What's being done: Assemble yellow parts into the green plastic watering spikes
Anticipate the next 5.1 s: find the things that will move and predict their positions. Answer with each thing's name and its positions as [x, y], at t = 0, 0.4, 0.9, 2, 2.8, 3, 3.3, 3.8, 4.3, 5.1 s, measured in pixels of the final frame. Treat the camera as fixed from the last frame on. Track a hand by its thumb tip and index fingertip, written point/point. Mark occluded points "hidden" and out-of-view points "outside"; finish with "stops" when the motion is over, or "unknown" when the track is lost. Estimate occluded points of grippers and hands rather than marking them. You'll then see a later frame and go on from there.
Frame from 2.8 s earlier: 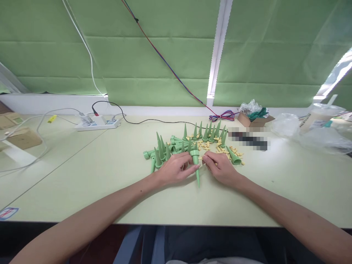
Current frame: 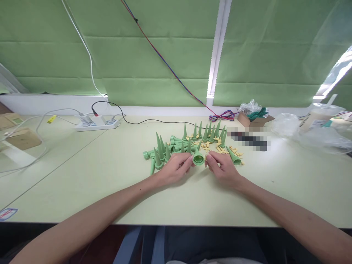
green plastic watering spike: [198, 158] [195, 164] [195, 160] [197, 163] [196, 165] [197, 165] [197, 164] [199, 161] [201, 161] [195, 164]
left hand: [193, 157]/[189, 171] [194, 156]/[186, 174] [196, 165]/[185, 171] [194, 167]/[201, 162] [197, 160]/[187, 174] [199, 163]/[187, 172] [200, 169]/[188, 172] [197, 167]/[197, 167] [194, 165]/[193, 163] [197, 159]/[186, 172]
right hand: [207, 155]/[208, 168] [202, 162]/[207, 172] [201, 162]/[207, 170] [202, 156]/[210, 168] [203, 158]/[207, 167] [202, 158]/[208, 168] [203, 157]/[210, 168] [204, 155]/[212, 172] [206, 155]/[213, 171] [201, 163]/[211, 173]

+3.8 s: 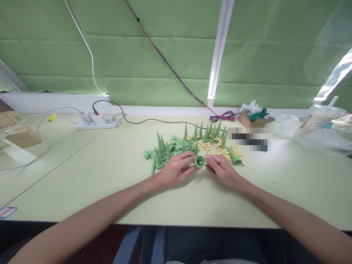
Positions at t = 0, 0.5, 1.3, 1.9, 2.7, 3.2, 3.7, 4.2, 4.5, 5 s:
left hand: [198, 167]/[198, 167] [195, 165]/[194, 163] [198, 159]/[187, 172] [199, 165]/[189, 169] [197, 162]/[197, 157] [198, 157]/[192, 173] [201, 167]/[189, 171] [198, 164]/[199, 159] [195, 155]/[194, 174] [199, 159]/[196, 178]
right hand: [206, 155]/[212, 172] [207, 155]/[214, 172] [202, 163]/[212, 173] [202, 162]/[209, 170] [206, 154]/[212, 168] [204, 158]/[208, 169] [205, 158]/[211, 171] [209, 155]/[213, 171] stops

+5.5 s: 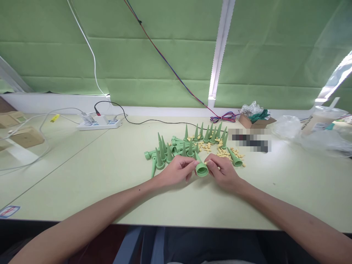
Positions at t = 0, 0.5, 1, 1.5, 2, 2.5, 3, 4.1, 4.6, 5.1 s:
green plastic watering spike: [201, 166] [198, 162] [200, 164] [202, 158] [201, 165] [200, 167] [202, 168] [201, 161] [199, 164] [198, 159]
left hand: [199, 161]/[191, 177] [201, 167]/[189, 171] [201, 171]/[195, 172] [198, 163]/[193, 168] [199, 162]/[191, 177] [200, 164]/[192, 172] [202, 173]/[193, 171] [195, 159]/[193, 166] [198, 160]/[189, 178] [200, 163]/[192, 171]

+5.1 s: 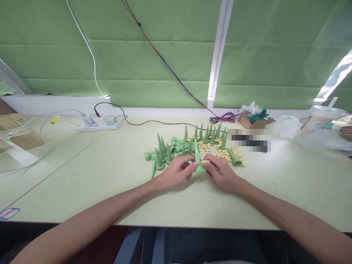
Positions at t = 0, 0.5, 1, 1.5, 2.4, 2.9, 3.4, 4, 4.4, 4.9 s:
left hand: [199, 164]/[192, 172] [200, 170]/[198, 171] [198, 163]/[196, 160] [201, 159]/[198, 178] [203, 169]/[189, 170] [199, 168]/[196, 168] [198, 155]/[196, 174] [201, 161]/[193, 172] [202, 167]/[192, 173] [200, 165]/[198, 161]
right hand: [203, 163]/[209, 171] [204, 160]/[211, 173] [207, 153]/[211, 168] [205, 158]/[210, 172] [206, 158]/[211, 174] [206, 158]/[211, 175] [206, 158]/[211, 172] [202, 163]/[209, 173] [202, 161]/[210, 174] [205, 155]/[210, 171]

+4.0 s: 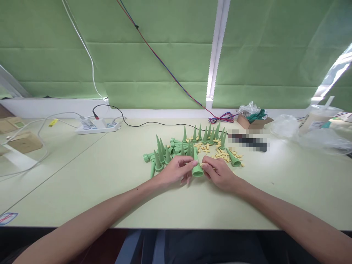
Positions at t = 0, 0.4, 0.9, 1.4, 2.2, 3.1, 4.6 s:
left hand: [200, 162]/[192, 173] [201, 167]/[191, 174] [199, 166]/[197, 162] [197, 162]/[191, 178] [203, 171]/[189, 173] [194, 169]/[202, 165] [198, 169]/[192, 173]
right hand: [201, 164]/[208, 174] [201, 162]/[209, 175] [204, 156]/[209, 172] [202, 160]/[206, 172] [204, 157]/[209, 175] [203, 158]/[215, 180] [200, 164]/[213, 173]

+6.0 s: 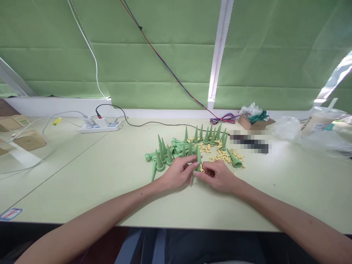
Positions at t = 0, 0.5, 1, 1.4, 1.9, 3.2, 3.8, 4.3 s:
green plastic watering spike: [199, 162] [199, 163] [199, 164] [199, 164] [198, 163] [200, 176] [199, 172] [200, 173]
small yellow valve: [202, 169] [200, 170] [200, 170] [200, 170] [199, 169] [206, 176] stops
left hand: [201, 164]/[199, 173] [201, 164]/[199, 175] [201, 164]/[198, 175] [201, 164]/[198, 175] [200, 163]/[197, 172] [205, 172]/[205, 174] [206, 181]/[206, 170] [206, 176]/[204, 169]
right hand: [196, 174]/[212, 177] [194, 175]/[210, 178] [195, 175]/[209, 179] [195, 175]/[209, 179] [194, 176]/[209, 178] [211, 156]/[208, 157] [212, 155]/[209, 155] [210, 151]/[209, 153]

